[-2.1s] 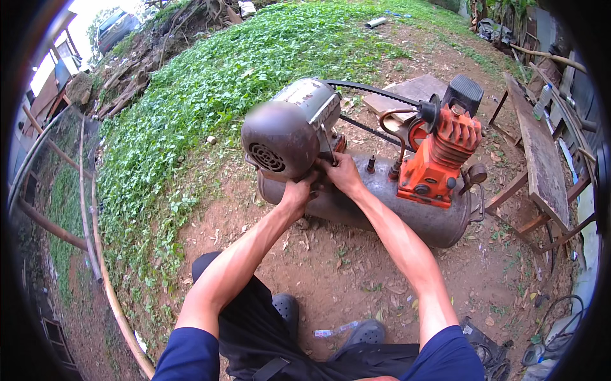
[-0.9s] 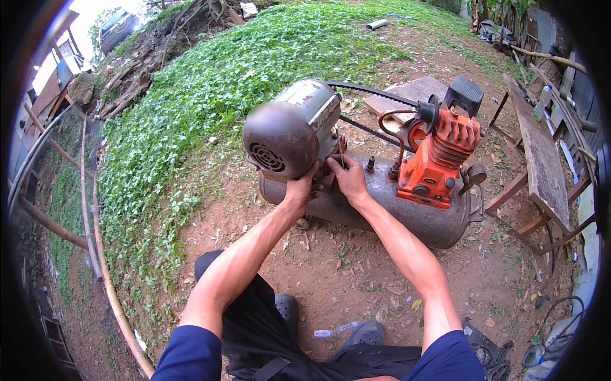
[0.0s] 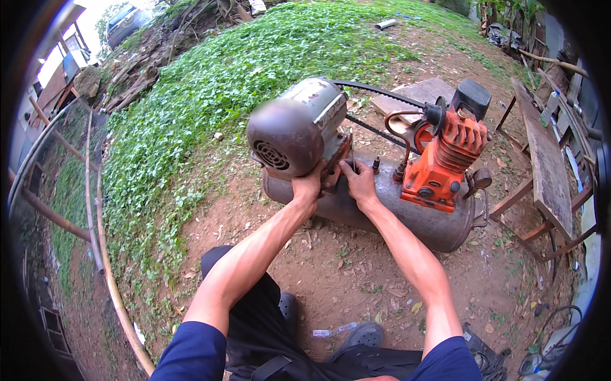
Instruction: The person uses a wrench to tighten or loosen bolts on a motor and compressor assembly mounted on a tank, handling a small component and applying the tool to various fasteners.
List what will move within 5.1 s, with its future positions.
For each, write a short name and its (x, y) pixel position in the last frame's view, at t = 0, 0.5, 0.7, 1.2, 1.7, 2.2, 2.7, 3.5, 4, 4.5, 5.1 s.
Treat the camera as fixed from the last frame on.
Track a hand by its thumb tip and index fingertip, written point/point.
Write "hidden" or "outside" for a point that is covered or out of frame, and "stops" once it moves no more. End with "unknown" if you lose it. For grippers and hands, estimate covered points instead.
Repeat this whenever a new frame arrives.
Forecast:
steel open-ended wrench: (353, 158) (359, 159) (359, 160) (359, 160) (358, 160) (356, 161) (357, 161) (358, 164) (358, 164) (356, 174) (357, 179)
left hand: (324, 160)/(321, 166) (323, 161)/(320, 166) (325, 163)/(321, 168) (321, 164)/(319, 169) (323, 166)/(321, 171) (323, 164)/(321, 173) (334, 175)/(332, 178) (331, 185)/(325, 184) (326, 186)/(317, 175) (328, 192)/(330, 195) (325, 186)/(328, 182)
right hand: (341, 163)/(339, 166) (348, 167)/(346, 172) (348, 168)/(346, 172) (348, 168)/(346, 175) (347, 166)/(348, 174) (347, 169)/(345, 176) (349, 168)/(347, 176) (348, 169)/(349, 181) (348, 170)/(350, 183) (342, 186)/(342, 186) (335, 198)/(336, 187)

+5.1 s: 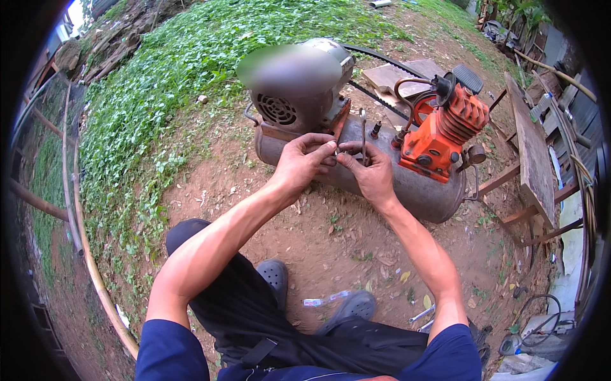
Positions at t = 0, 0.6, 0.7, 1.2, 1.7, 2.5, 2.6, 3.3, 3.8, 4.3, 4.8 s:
steel open-ended wrench: (364, 139) (349, 149) (348, 149) (347, 129) (358, 128) (393, 149) (398, 164) (410, 179) (412, 183) (411, 180) (391, 170)
small metal bolt with nut: (337, 150) (326, 143) (327, 143) (328, 147) (325, 138) (345, 155) (345, 156) (347, 162) (344, 163) (345, 161) (352, 157)
left hand: (333, 143)/(334, 141) (321, 143)/(317, 141) (320, 142)/(317, 142) (324, 150)/(319, 148) (320, 139)/(313, 138) (339, 162)/(336, 142) (341, 164)/(338, 144) (341, 172)/(340, 153) (340, 174)/(336, 154) (342, 172)/(339, 153) (350, 165)/(350, 151)
right hand: (341, 157)/(341, 146) (333, 154)/(335, 144) (333, 153)/(335, 144) (337, 138)/(331, 159) (335, 140)/(334, 140) (356, 158)/(356, 149) (355, 160)/(357, 146) (359, 168)/(353, 149) (357, 170)/(351, 151) (359, 166)/(350, 148) (364, 146)/(360, 156)

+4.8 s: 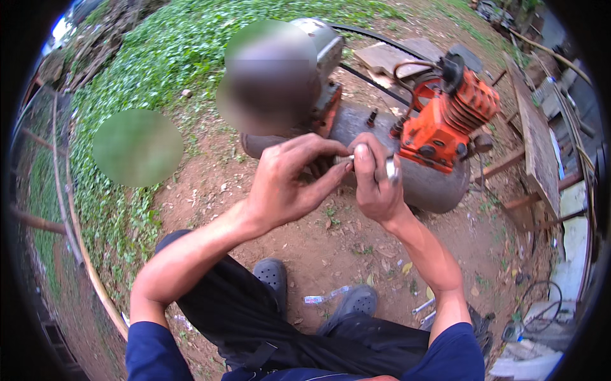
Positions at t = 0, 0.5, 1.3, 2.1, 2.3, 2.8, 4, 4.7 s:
steel open-ended wrench: (391, 171) (472, 198) (540, 195) (540, 163) (541, 166) (462, 151) (342, 110) (326, 98)
small metal bolt with nut: (345, 159) (448, 206) hidden hidden hidden hidden hidden hidden
left hand: (342, 168)/(342, 152) (442, 210)/(444, 199) (435, 179)/(437, 172) (408, 197)/(424, 186) (414, 199)/(429, 188) (389, 170)/(393, 162) (340, 22)/(333, 23) (348, 31)/(335, 31)
right hand: (358, 145)/(354, 156) (462, 204)/(446, 216) (528, 195)/(531, 197) (532, 162)/(534, 167) (533, 164)/(536, 172) (460, 164)/(457, 157) (340, 123)/(337, 117) (321, 110)/(325, 104)

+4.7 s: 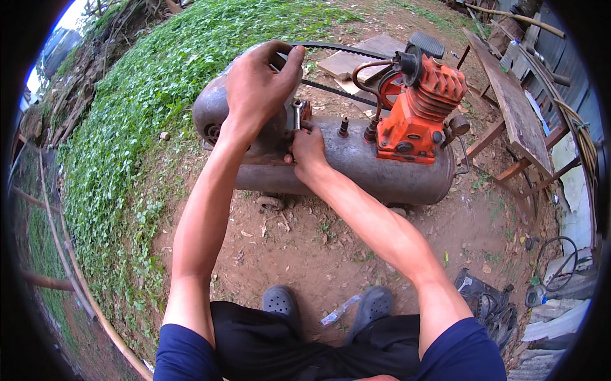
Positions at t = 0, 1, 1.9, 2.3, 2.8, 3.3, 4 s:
steel open-ended wrench: (298, 118) (304, 117) (306, 117) (303, 115) (304, 118) (292, 136) (305, 110)
left hand: (302, 50)/(291, 51) (312, 62)/(296, 60) stops
right hand: (295, 131)/(299, 124) (306, 128)/(308, 124) (309, 127)/(315, 126) (304, 134)/(311, 126) (309, 120)/(306, 118) (293, 113)/(299, 109) (308, 117)/(310, 109)

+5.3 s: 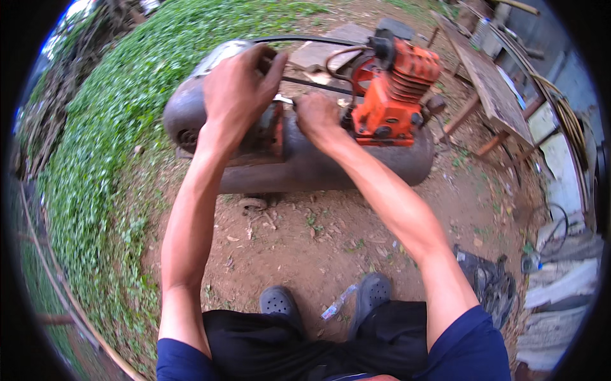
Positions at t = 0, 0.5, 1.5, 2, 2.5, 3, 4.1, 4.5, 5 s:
steel open-ended wrench: (285, 100) (334, 157) (396, 240) (387, 246) stops
shiny silver open-ended wrench: hidden (441, 268) (441, 268) (433, 270) (421, 228) (359, 157) (273, 111) (266, 110) (267, 106)
left hand: (286, 60)/(271, 58) (323, 94)/(319, 82) (404, 236)/(400, 244) (382, 252)/(380, 245) (388, 226)/(387, 221) (359, 179)/(356, 175) (240, 59)/(218, 51) (242, 60)/(221, 54) (243, 62)/(222, 57)
right hand: (299, 107)/(297, 106) (295, 101)/(299, 98) (413, 255)/(413, 251) (424, 274)/(434, 274) (421, 238)/(420, 231) (366, 179)/(363, 167) (277, 124)/(277, 117) (265, 120)/(268, 122) (261, 113)/(268, 116)

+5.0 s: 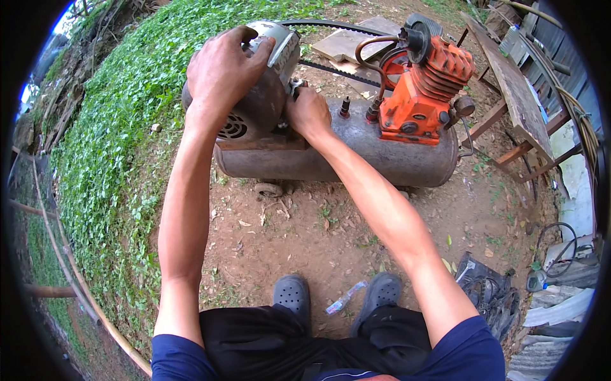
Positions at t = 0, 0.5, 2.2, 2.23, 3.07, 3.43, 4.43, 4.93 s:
shiny silver open-ended wrench: (294, 90) (290, 94) hidden hidden (295, 103) (292, 100) (299, 97) (296, 81)
left hand: (272, 41)/(250, 35) (274, 43)/(251, 35) (276, 68)/(265, 56) (276, 68)/(265, 56) (265, 61)/(253, 53) (266, 60)/(254, 53) (265, 59)/(255, 53) (270, 63)/(257, 55)
right hand: (287, 97)/(294, 101) (279, 143)/(283, 121) (289, 139)/(298, 123) (289, 139)/(302, 120) (271, 141)/(305, 106) (264, 135)/(303, 99) (277, 130)/(305, 100) (287, 152)/(287, 141)

